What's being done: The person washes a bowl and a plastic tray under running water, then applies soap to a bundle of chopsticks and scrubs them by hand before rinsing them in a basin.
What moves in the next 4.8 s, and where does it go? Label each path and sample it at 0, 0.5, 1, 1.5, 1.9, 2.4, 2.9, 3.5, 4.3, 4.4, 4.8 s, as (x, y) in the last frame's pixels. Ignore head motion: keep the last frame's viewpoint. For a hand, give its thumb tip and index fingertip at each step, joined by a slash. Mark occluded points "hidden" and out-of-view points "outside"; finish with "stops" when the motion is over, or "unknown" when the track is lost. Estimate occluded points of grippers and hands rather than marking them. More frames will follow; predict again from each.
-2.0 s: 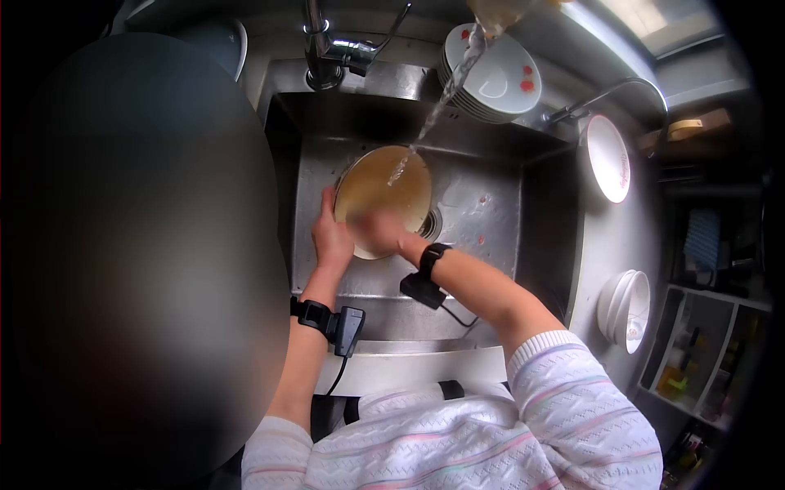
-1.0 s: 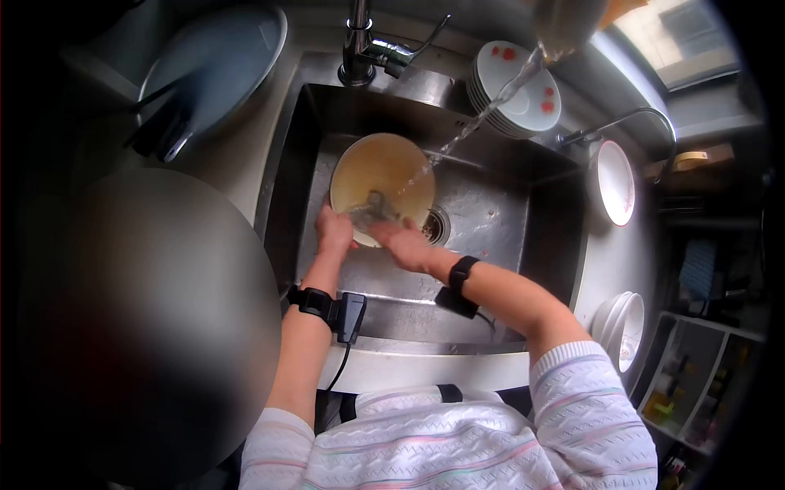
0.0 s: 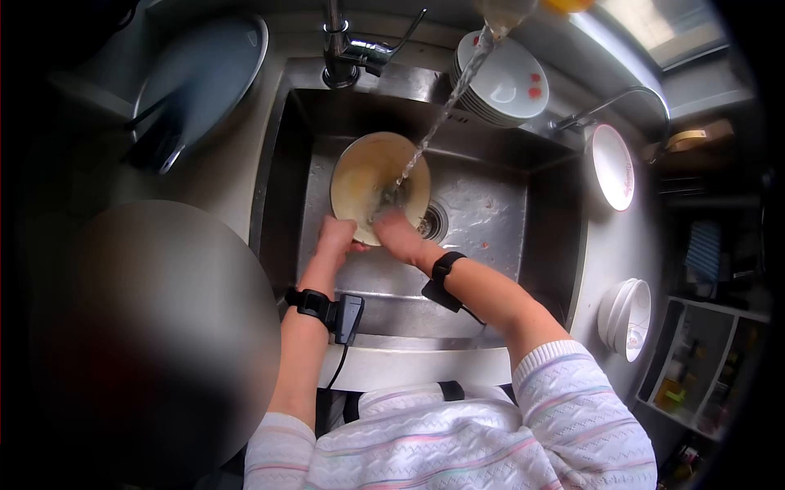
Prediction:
gray dishcloth: (386, 203) (378, 219) (390, 220) (378, 241) (386, 235) (384, 237) (388, 226) (375, 244) (351, 209) (369, 211) (380, 217)
left hand: (346, 218)/(346, 200) (344, 213)/(332, 180) (347, 213)/(338, 183) (347, 206)/(336, 178) (354, 210)/(343, 181) (347, 213)/(339, 181) (346, 216)/(339, 183) (343, 217)/(337, 186) (341, 219)/(334, 204) (336, 212)/(326, 193) (344, 210)/(330, 182)
right hand: (381, 233)/(375, 223) (369, 251)/(353, 236) (391, 221)/(390, 219) (379, 226)/(381, 224) (379, 226)/(384, 224) (381, 223)/(380, 215) (381, 230)/(383, 219) (377, 233)/(376, 227) (353, 246)/(344, 239) (369, 238)/(360, 230) (398, 248)/(380, 227)

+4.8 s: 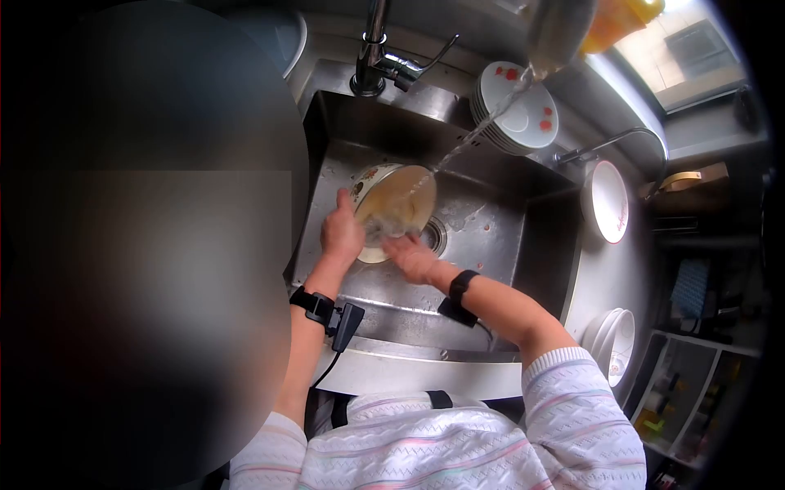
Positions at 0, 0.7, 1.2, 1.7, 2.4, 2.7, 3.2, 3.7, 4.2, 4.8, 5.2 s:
cream enamel bowl with floral pattern: (392, 211) (390, 207) (386, 200) (391, 206) (396, 205) (395, 206) (395, 207) (392, 195) (392, 209) stops
gray dishcloth: (384, 228) (389, 215) (385, 216) (388, 216) (382, 245) (379, 241) (402, 208) (396, 211) stops
right hand: (398, 259)/(383, 237) (391, 250)/(383, 233) (380, 242)/(372, 236) (392, 235)/(386, 233) (381, 234)/(380, 232) (382, 233)/(378, 234) (394, 222)/(392, 218) (390, 237)/(385, 228) (402, 232)/(395, 220) (398, 222)/(396, 218) (392, 223)/(390, 219)

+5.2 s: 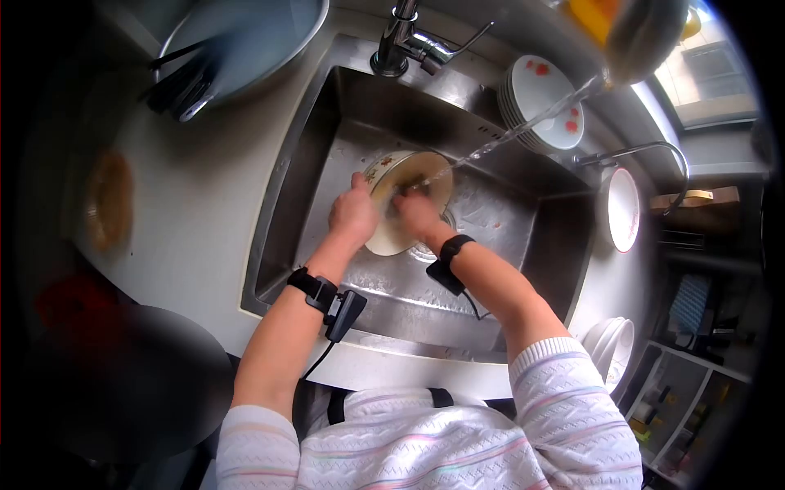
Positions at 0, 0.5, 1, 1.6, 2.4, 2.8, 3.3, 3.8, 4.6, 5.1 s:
cream enamel bowl with floral pattern: (407, 200) (411, 207) (403, 201) (402, 205) (400, 185) (396, 185) (394, 168) (397, 173) (395, 181) (403, 189)
gray dishcloth: (402, 198) (396, 219) (388, 224) (377, 221) (409, 191) (401, 197) (387, 194) (385, 199) (371, 197) (409, 191)
left hand: (363, 202)/(361, 173) (368, 207)/(361, 180) (352, 196)/(349, 176) (353, 210)/(359, 212) (364, 186)/(360, 147) (357, 183)/(352, 148) (354, 189)/(351, 168) (342, 183)/(346, 160) (349, 196)/(349, 177) (356, 184)/(353, 162)
right hand: (398, 211)/(397, 207) (399, 218)/(399, 212) (401, 259)/(386, 246) (383, 253)/(366, 238) (405, 225)/(395, 206) (401, 225)/(392, 211) (384, 224)/(382, 215) (384, 237)/(375, 212) (370, 232)/(363, 220) (409, 222)/(402, 205)

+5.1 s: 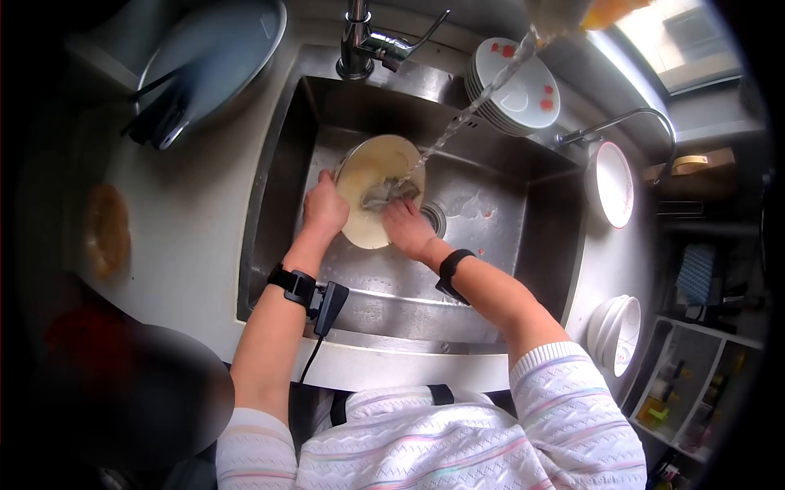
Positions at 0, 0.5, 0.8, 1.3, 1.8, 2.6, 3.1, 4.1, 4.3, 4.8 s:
cream enamel bowl with floral pattern: (380, 191) (372, 195) (377, 190) (376, 193) (378, 192) (382, 189) (381, 191) (388, 202) stops
gray dishcloth: (389, 192) (379, 193) (379, 210) (358, 217) (386, 194) (370, 207) (374, 204) (377, 220) (378, 219) (374, 226)
left hand: (333, 191)/(328, 170) (324, 199)/(320, 175) (334, 197)/(326, 177) (331, 201)/(325, 182) (333, 196)/(329, 180) (335, 204)/(332, 188) (338, 203)/(334, 184) (338, 205)/(336, 181) stops
right hand: (393, 223)/(384, 207) (392, 223)/(380, 207) (391, 240)/(380, 230) (358, 231)/(359, 227) (401, 211)/(395, 203) (388, 232)/(378, 221) (376, 208)/(377, 204) (380, 235)/(381, 223) (382, 233)/(382, 220) (384, 243)/(384, 230)

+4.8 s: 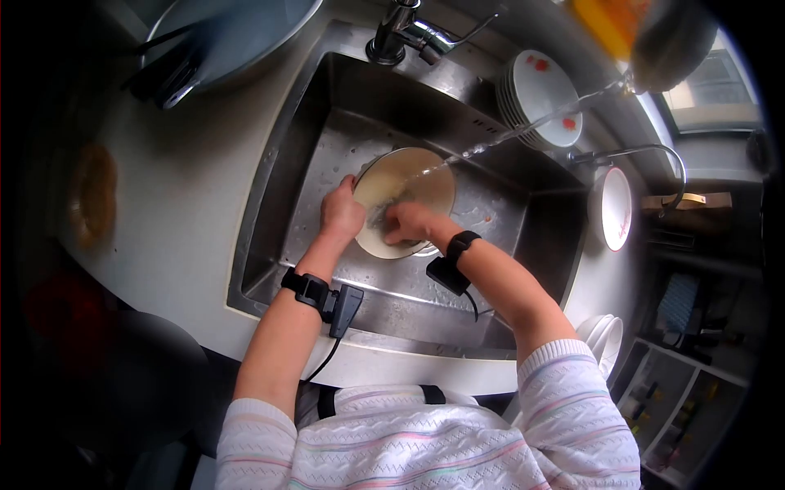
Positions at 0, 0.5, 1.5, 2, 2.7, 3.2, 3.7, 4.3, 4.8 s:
cream enamel bowl with floral pattern: (404, 202) (395, 184) (391, 174) (397, 172) (395, 171) (399, 174) (402, 173) (395, 165) (384, 162)
gray dishcloth: (383, 218) (397, 184) (380, 186) (398, 166) (399, 174) (390, 191) (417, 180) (389, 164) (374, 187)
left hand: (348, 199)/(354, 173) (352, 200)/(352, 186) (348, 166)/(346, 134) (345, 190)/(344, 155) (349, 200)/(342, 173) (348, 201)/(346, 174) (356, 201)/(350, 180) (354, 197)/(346, 182) (348, 191)/(346, 180)
right hand: (391, 237)/(392, 223) (385, 203)/(385, 192) (372, 220)/(367, 207) (406, 197)/(403, 189) (383, 187)/(384, 185) (385, 193)/(383, 188) (397, 190)/(396, 183) (368, 205)/(365, 181) (371, 221)/(361, 202)

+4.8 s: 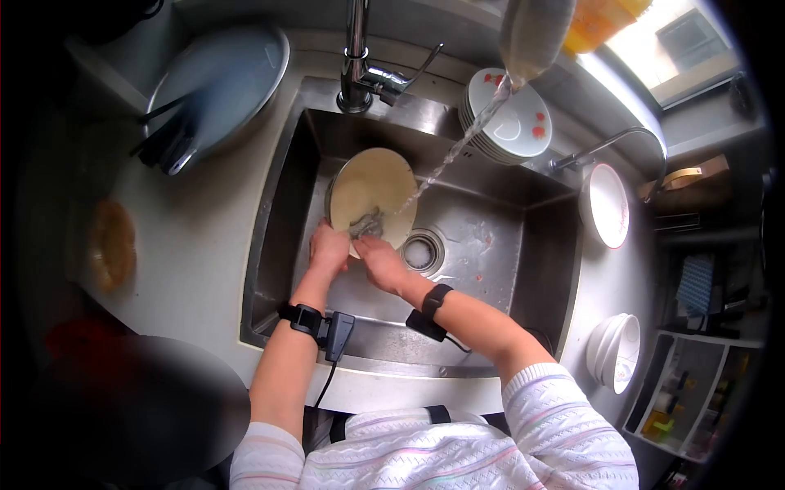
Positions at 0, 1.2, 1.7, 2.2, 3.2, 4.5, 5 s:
cream enamel bowl with floral pattern: (372, 201) (373, 216) (382, 218) (393, 213) (395, 221) stops
gray dishcloth: (367, 225) (370, 230) (386, 224) (381, 220) (379, 236) (400, 221) (368, 228)
left hand: (340, 232)/(338, 222) (331, 233)/(334, 232) (332, 226)/(333, 216) (357, 229)/(345, 199) (352, 235)/(342, 206) (359, 235)/(349, 211) (351, 236)/(345, 217)
right hand: (368, 257)/(357, 241) (376, 258)/(365, 243) (405, 237)/(403, 235) (378, 233)/(375, 225) (384, 247)/(385, 245) (388, 244)/(390, 241) (355, 242)/(357, 240)

